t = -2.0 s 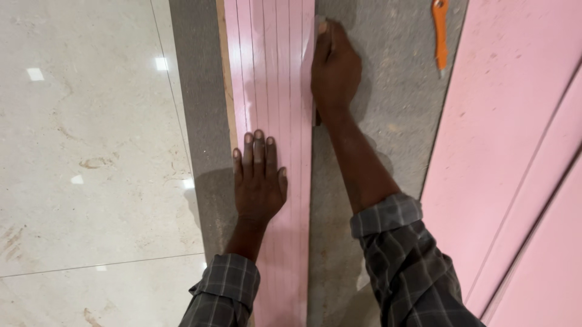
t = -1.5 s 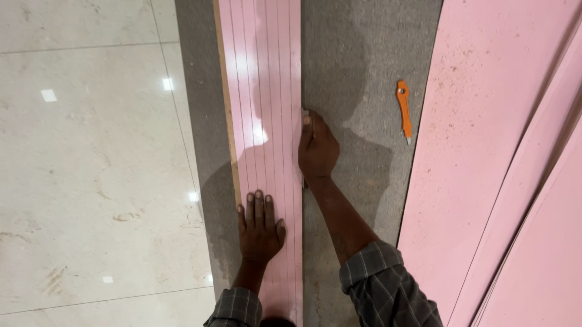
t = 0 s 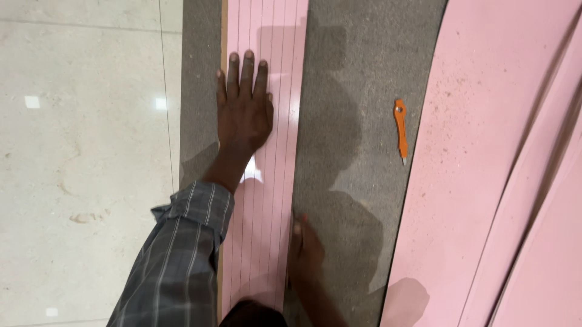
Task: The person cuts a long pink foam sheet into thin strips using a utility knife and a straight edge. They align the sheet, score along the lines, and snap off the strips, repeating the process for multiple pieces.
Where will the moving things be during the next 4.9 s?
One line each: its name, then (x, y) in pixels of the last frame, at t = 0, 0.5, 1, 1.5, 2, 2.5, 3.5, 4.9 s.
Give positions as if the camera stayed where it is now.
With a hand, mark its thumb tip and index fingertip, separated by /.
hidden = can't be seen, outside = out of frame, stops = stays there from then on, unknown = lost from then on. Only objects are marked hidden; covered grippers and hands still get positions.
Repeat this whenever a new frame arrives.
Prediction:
pink strip with ruled lines: (261, 154) (262, 144) (263, 150) (263, 159) (263, 145) (261, 150) (267, 46) outside
small hand plane: (294, 249) (313, 51) (304, 166) (298, 225) (312, 49) (296, 258) outside (311, 61)
left hand: (270, 95)/(263, 63) (270, 95)/(262, 61) (270, 96)/(262, 63) (269, 92)/(262, 60) (270, 92)/(262, 60) (272, 96)/(264, 63) (271, 96)/(265, 63) outside
right hand: (299, 218)/(299, 210) (322, 18)/(317, 29) (309, 134)/(311, 130) (302, 195)/(306, 183) (320, 7)/(315, 22) (301, 232)/(302, 225) outside (315, 27)/(314, 34)

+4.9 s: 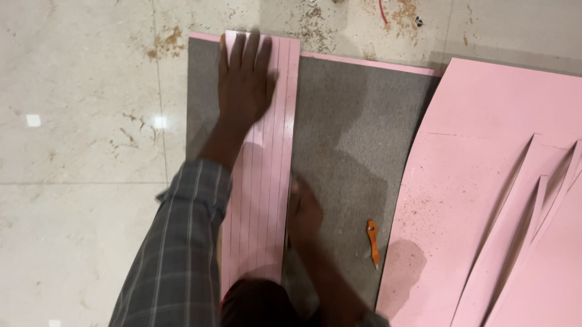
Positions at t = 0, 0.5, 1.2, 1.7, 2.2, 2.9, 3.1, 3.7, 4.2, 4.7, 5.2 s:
pink strip with ruled lines: (258, 168) (259, 155) (258, 154) (258, 150) (258, 152) (257, 152) (258, 152) (257, 149) (256, 153) (258, 148) (260, 162)
small hand plane: (293, 209) (303, 103) (304, 63) (302, 101) (300, 130) (305, 55) (298, 128) (304, 94) (305, 68) (295, 171) (293, 171)
left hand: (274, 77)/(266, 46) (277, 52)/(271, 32) (279, 48)/(273, 31) (279, 50)/(272, 31) (279, 49)/(273, 31) (279, 49)/(273, 30) (279, 51)/(272, 33) (279, 49)/(273, 30) (278, 53)/(273, 34) (278, 48)/(274, 25) (279, 51)/(275, 32)
right hand: (295, 187)/(297, 177) (305, 74)/(302, 76) (312, 37)/(314, 35) (306, 66)/(305, 67) (306, 93)/(306, 94) (313, 27)/(311, 30) (305, 87)/(306, 82) (308, 49)/(308, 55) (309, 34)/(308, 42) (298, 149)/(301, 144) (297, 144)/(297, 136)

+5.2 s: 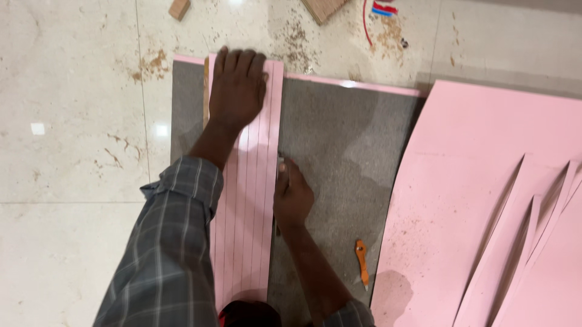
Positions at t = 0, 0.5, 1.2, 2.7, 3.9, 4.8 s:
pink strip with ruled lines: (246, 186) (251, 222) (242, 209) (241, 201) stops
small hand plane: (279, 195) (282, 202) (277, 228) (284, 168) (289, 136) (293, 120)
left hand: (264, 76)/(260, 58) (265, 119)/(266, 95) (264, 121)/(266, 96) (260, 120)/(263, 105) stops
right hand: (283, 168)/(284, 159) (284, 172)/(283, 162) (283, 195)/(286, 187) (288, 133)/(291, 125) (292, 107)/(294, 104) (297, 106)/(298, 101)

